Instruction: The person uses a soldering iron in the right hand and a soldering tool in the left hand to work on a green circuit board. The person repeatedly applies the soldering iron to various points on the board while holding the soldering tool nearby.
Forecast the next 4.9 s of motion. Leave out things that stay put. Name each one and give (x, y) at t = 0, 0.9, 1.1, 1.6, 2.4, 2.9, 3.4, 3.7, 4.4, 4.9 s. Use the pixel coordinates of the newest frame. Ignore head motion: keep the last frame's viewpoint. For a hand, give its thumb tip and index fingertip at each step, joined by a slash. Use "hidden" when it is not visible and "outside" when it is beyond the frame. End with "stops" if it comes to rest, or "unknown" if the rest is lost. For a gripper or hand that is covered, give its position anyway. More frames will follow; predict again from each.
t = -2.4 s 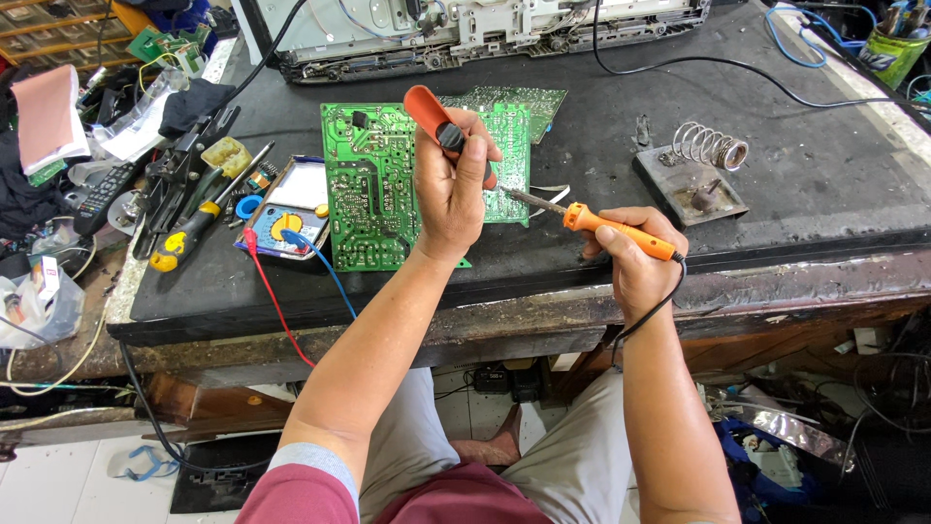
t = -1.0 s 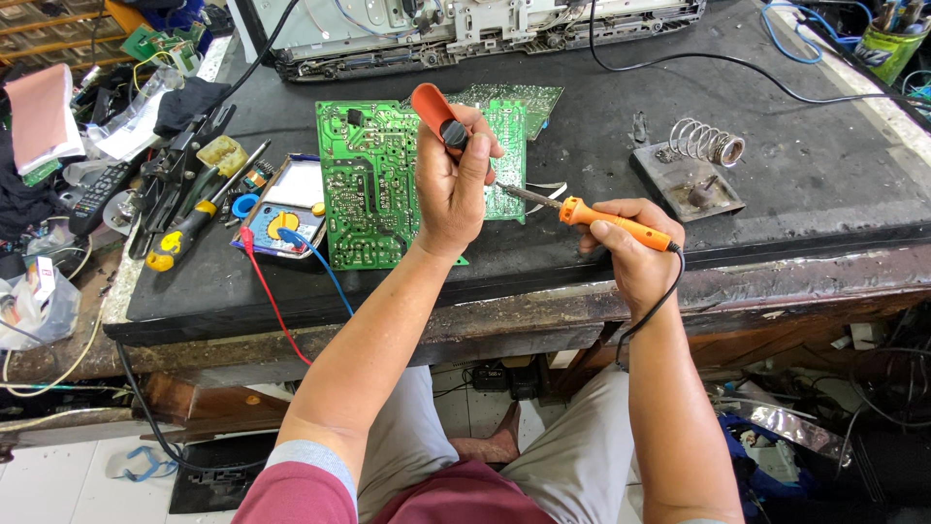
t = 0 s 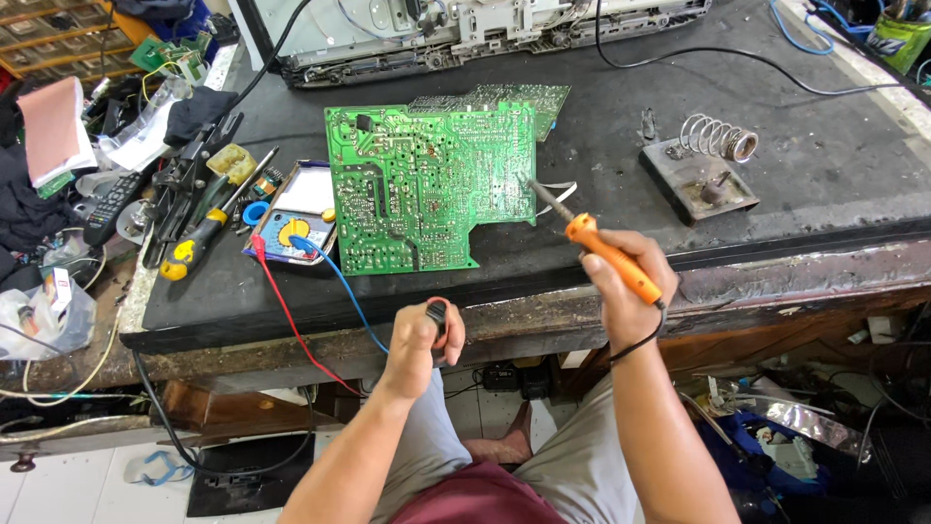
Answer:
orange soldering iron: (595, 243) (586, 246) (584, 245) (579, 250) (576, 252) (606, 259) (580, 249) (583, 247) (585, 238) (585, 230)
red and black desoldering pump: (436, 319) (427, 323) (430, 323) (427, 260) (478, 145) (462, 231) (429, 322) (425, 325) (431, 322) (431, 321)
left hand: (431, 317)/(458, 350) (425, 311)/(448, 317) (427, 311)/(449, 317) (464, 266)/(479, 261) (500, 148)/(502, 128) (493, 231)/(503, 216) (435, 309)/(453, 331) (423, 309)/(445, 321) (431, 308)/(451, 317) (431, 308)/(452, 317)
right hand: (593, 255)/(611, 235) (587, 255)/(603, 243) (585, 253)/(603, 241) (577, 262)/(594, 244) (572, 270)/(589, 248) (601, 274)/(625, 259) (583, 263)/(599, 248) (584, 259)/(601, 245) (587, 251)/(605, 234) (584, 242)/(602, 225)

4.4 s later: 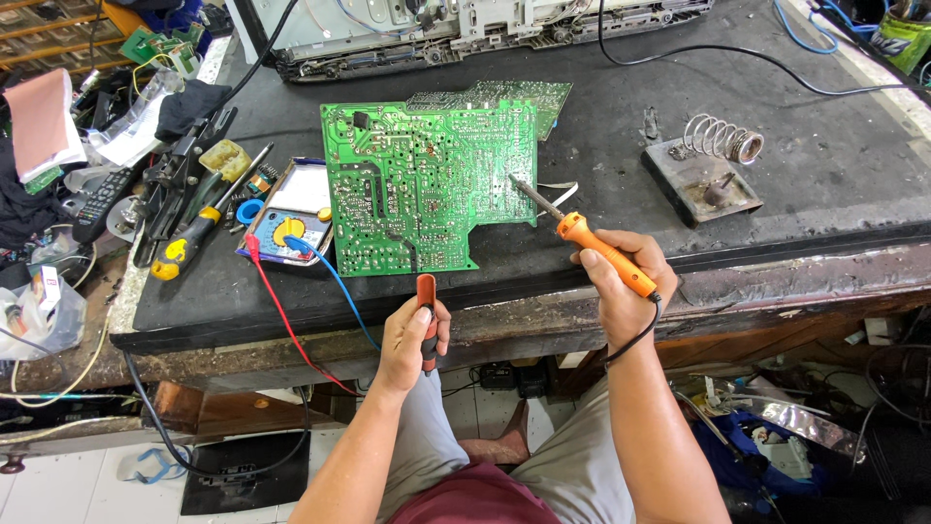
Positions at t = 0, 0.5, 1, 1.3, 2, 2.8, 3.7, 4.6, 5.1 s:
orange soldering iron: (585, 239) (585, 231) (583, 227) (584, 225) stops
left hand: (427, 309)/(448, 318) (428, 310)/(449, 318) (430, 310)/(451, 318) (429, 311)/(448, 306) (428, 317)/(424, 276) stops
right hand: (587, 252)/(605, 235) (584, 244)/(603, 226) (583, 240)/(602, 224) (583, 240)/(603, 221) (580, 241)/(600, 220) (587, 235)/(606, 215) stops

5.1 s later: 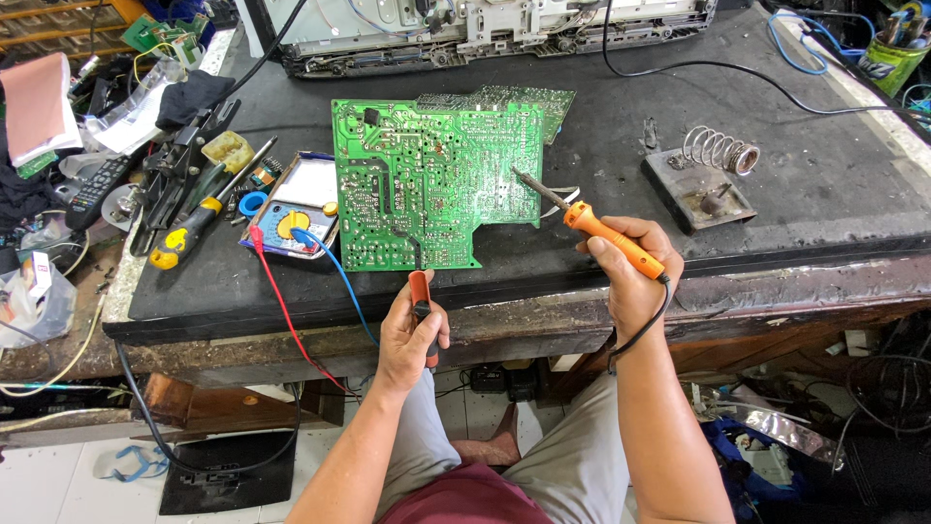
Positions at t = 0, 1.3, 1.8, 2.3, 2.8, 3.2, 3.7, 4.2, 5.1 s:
orange soldering iron: (591, 224) (589, 232) (588, 235) (586, 233) (583, 234) (582, 235) (587, 240) (606, 257) (589, 235)
red and black desoldering pump: (423, 316) (480, 102) (479, 106) (478, 108) (478, 109) (486, 108) (532, 122) (469, 324) (463, 131)
left hand: (438, 315)/(429, 272) (504, 100)/(502, 79) (505, 106)/(500, 84) (505, 107)/(499, 86) (505, 109)/(500, 90) (512, 111)/(509, 86) (553, 140)/(559, 124) (465, 329)/(474, 362) (490, 137)/(497, 117)
right hand: (592, 240)/(610, 222) (589, 250)/(604, 237) (590, 248)/(604, 239) (588, 247)/(602, 236) (585, 250)/(597, 239) (585, 249)/(598, 240) (591, 252)/(603, 243) (609, 271)/(628, 260) (590, 247)/(608, 233)

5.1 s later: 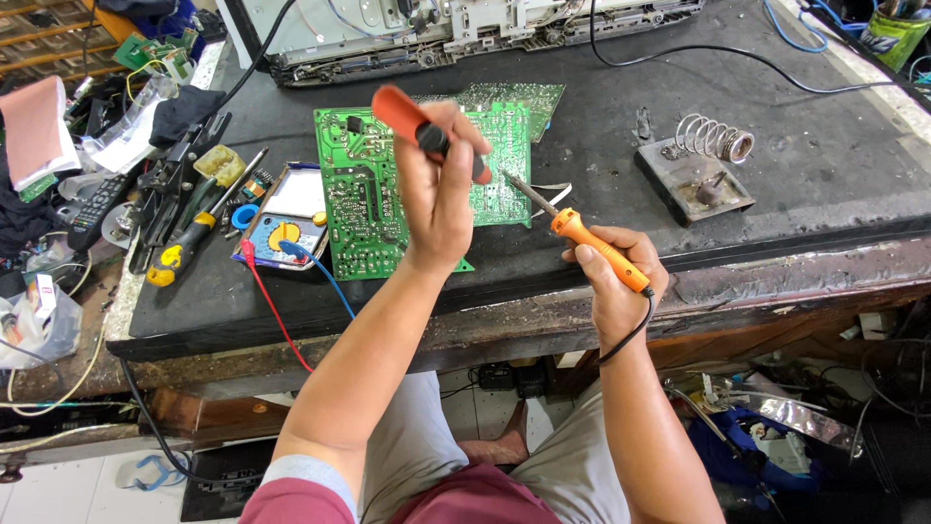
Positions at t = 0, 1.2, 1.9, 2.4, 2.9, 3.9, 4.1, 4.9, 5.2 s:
orange soldering iron: (579, 234) (575, 232) (584, 251) (573, 242) (574, 231) (573, 228) (572, 227) (589, 231) (588, 208)
red and black desoldering pump: (433, 141) (471, 127) (442, 379) (433, 317) (439, 321) (413, 199) (425, 147) (471, 167) (448, 313)
left hand: (461, 146)/(468, 124) (497, 135)/(490, 126) (448, 381)/(453, 422) (452, 326)/(452, 311) (455, 333)/(452, 315) (443, 199)/(456, 197) (452, 152)/(451, 140) (493, 180)/(500, 175) (440, 325)/(465, 349)
right hand: (580, 246)/(599, 231) (577, 247)/(588, 233) (587, 264)/(603, 245) (579, 256)/(591, 241) (582, 244)/(595, 228) (581, 241)/(590, 220) (580, 243)/(587, 222) (598, 244)/(606, 228) (600, 224)/(609, 204)

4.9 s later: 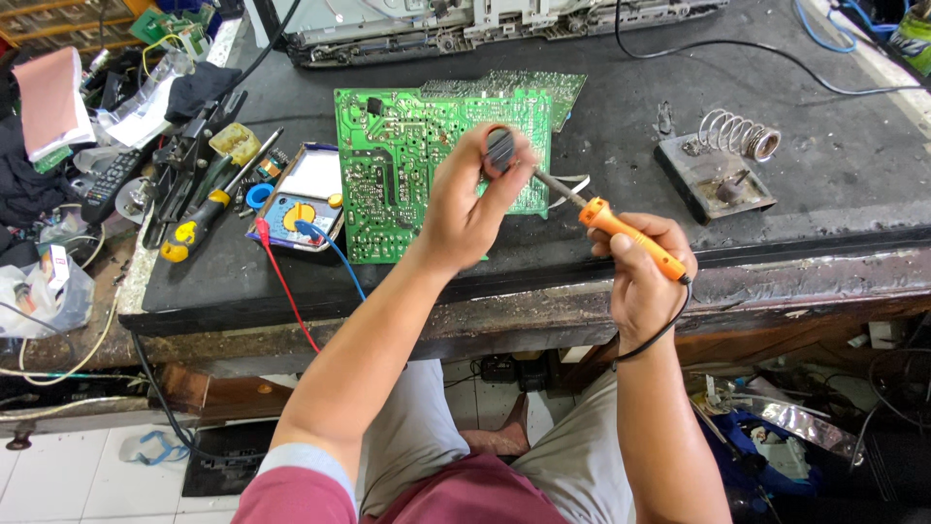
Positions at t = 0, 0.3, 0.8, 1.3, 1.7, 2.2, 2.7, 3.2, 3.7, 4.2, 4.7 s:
orange soldering iron: (608, 223) (609, 200) (606, 192) stops
red and black desoldering pump: (499, 150) (465, 298) (442, 237) (459, 119) (468, 118) (476, 119) (479, 121) (473, 124) (475, 125) (483, 119) (491, 128)
left hand: (520, 164)/(527, 159) (458, 309)/(480, 336) (460, 242)/(479, 239) (485, 121)/(481, 111) (494, 123)/(491, 106) (502, 129)/(498, 110) (506, 132)/(503, 111) (500, 133)/(497, 114) (502, 134)/(500, 115) (509, 129)/(506, 110) (519, 136)/(515, 127)
right hand: (617, 237)/(625, 221) (620, 216)/(630, 197) (627, 203)/(626, 185) (624, 199)/(623, 183) (624, 200)/(620, 185) (622, 197)/(618, 186) stops

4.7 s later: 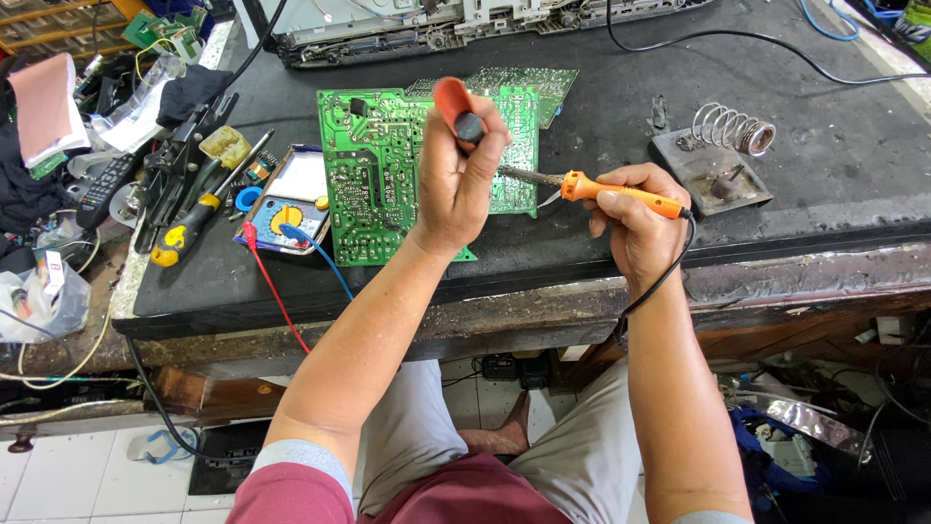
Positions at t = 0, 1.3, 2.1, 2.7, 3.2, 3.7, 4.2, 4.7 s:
orange soldering iron: (589, 189) (601, 184) (593, 179) (595, 181) (603, 185) (603, 193) (599, 231) (592, 223)
red and black desoldering pump: (467, 128) (395, 292) (438, 89) (311, 220) (308, 284) stops
left hand: (495, 136)/(492, 127) (422, 303)/(442, 295) (463, 96)/(463, 78) (315, 218)/(337, 200) (336, 271)/(328, 265) (345, 274)/(332, 265) stops
right hand: (605, 198)/(606, 186) (611, 186)/(615, 174) (601, 184)/(607, 177) (600, 180)/(610, 169) (612, 188)/(620, 177) (612, 193)/(618, 184) (600, 231)/(612, 223) (590, 223)/(607, 213)

